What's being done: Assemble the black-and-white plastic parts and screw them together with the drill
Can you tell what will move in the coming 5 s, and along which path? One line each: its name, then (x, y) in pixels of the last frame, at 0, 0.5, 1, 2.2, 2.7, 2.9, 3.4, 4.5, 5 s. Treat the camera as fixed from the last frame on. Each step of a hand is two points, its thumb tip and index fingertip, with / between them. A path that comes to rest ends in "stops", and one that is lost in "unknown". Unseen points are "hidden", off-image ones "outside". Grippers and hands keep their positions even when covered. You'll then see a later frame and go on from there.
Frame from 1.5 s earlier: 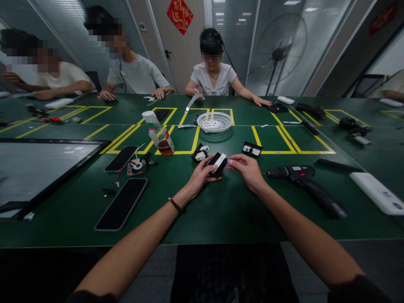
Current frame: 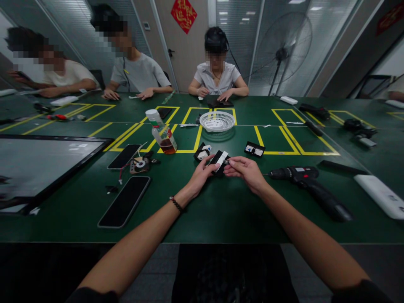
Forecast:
left hand: (217, 166)/(216, 156) (223, 171)/(217, 155) (223, 170)/(217, 155) (225, 172)/(216, 155) (223, 170)/(215, 154) (225, 172)/(215, 154) (225, 172)/(216, 155) (225, 176)/(217, 154) (227, 175)/(219, 154)

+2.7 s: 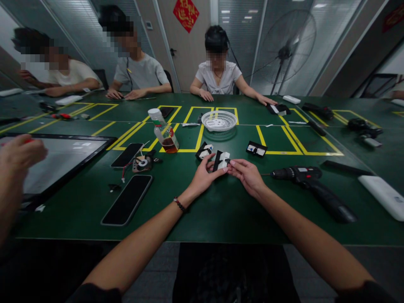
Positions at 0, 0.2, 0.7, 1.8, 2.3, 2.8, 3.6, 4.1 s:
left hand: (226, 170)/(217, 154) (227, 171)/(218, 154) (227, 172)/(218, 155) (227, 176)/(219, 154) (229, 175)/(221, 154) (222, 164)/(220, 158) (222, 164)/(224, 161) (223, 166)/(223, 161)
right hand: (233, 163)/(233, 162) (232, 164)/(233, 164) (232, 165)/(233, 165) (231, 168)/(232, 167) (232, 167)/(233, 164) (231, 166)/(231, 167) (231, 170)/(228, 168) (230, 172)/(227, 171)

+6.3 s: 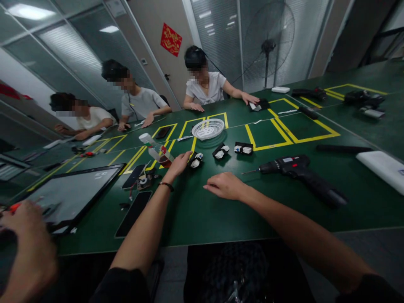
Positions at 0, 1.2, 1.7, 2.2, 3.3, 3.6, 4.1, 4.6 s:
black-and-white plastic part with blue spot: (196, 160) (200, 163) (199, 168) (199, 168) (195, 164) stops
black cordless drill: (299, 171) hidden (236, 161) (242, 157) (237, 162) stops

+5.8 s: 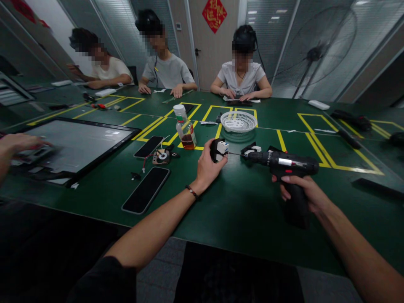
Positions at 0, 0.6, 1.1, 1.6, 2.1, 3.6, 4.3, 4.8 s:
black-and-white plastic part with blue spot: (219, 151) (221, 152) (221, 152) (221, 155) (221, 153) (220, 151) (222, 151) (225, 160)
left hand: (226, 156)/(217, 140) (227, 155)/(217, 145) (226, 156)/(217, 145) (226, 155)/(220, 149) (223, 151)/(221, 150) (226, 157)/(216, 142) (227, 157)/(217, 143) (228, 170)/(227, 150)

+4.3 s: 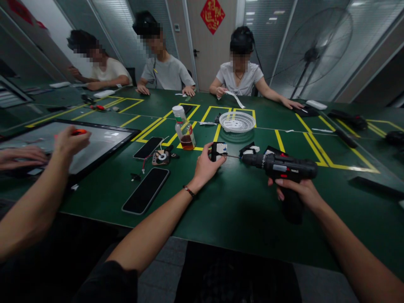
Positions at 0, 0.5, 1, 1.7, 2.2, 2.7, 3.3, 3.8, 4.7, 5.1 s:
black-and-white plastic part with blue spot: (219, 151) (223, 160) (224, 163) (211, 148) (210, 149) (209, 149) (227, 154) (234, 163) stops
black cordless drill: (287, 174) (290, 172) (288, 169) (304, 180) (309, 182) stops
small black plastic piece: hidden hidden hidden (216, 170) (216, 170) (225, 168) (237, 166) hidden hidden hidden
left hand: (224, 157)/(215, 144) (225, 170)/(225, 150) (222, 173)/(228, 152) (213, 149)/(212, 146) (209, 147)/(212, 148) (208, 147)/(209, 147) (227, 157)/(223, 147) (242, 174)/(236, 153) (241, 174)/(236, 156) (240, 174)/(235, 156)
right hand: (277, 181)/(272, 175) (285, 178)/(277, 175) (285, 175)/(277, 171) (297, 181)/(290, 181) (305, 177)/(316, 183) (212, 174)/(209, 166) (238, 167)/(238, 165) (244, 167)/(244, 163) (248, 164)/(245, 160) (247, 165)/(246, 161)

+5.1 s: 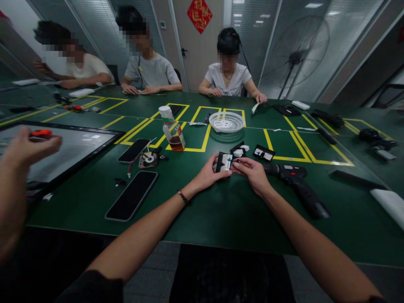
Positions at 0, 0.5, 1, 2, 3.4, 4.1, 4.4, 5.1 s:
left hand: (230, 173)/(225, 156) (231, 173)/(226, 157) (231, 172)/(227, 158) (232, 175)/(225, 155) (226, 164)/(225, 157) (225, 163)/(227, 165) (225, 163)/(226, 162) (224, 164)/(225, 160)
right hand: (236, 164)/(236, 160) (235, 165)/(235, 161) (234, 167)/(231, 164) (233, 168)/(235, 165) (230, 169)/(231, 168) (232, 170)/(229, 173) (230, 172)/(228, 172) (230, 170)/(232, 168)

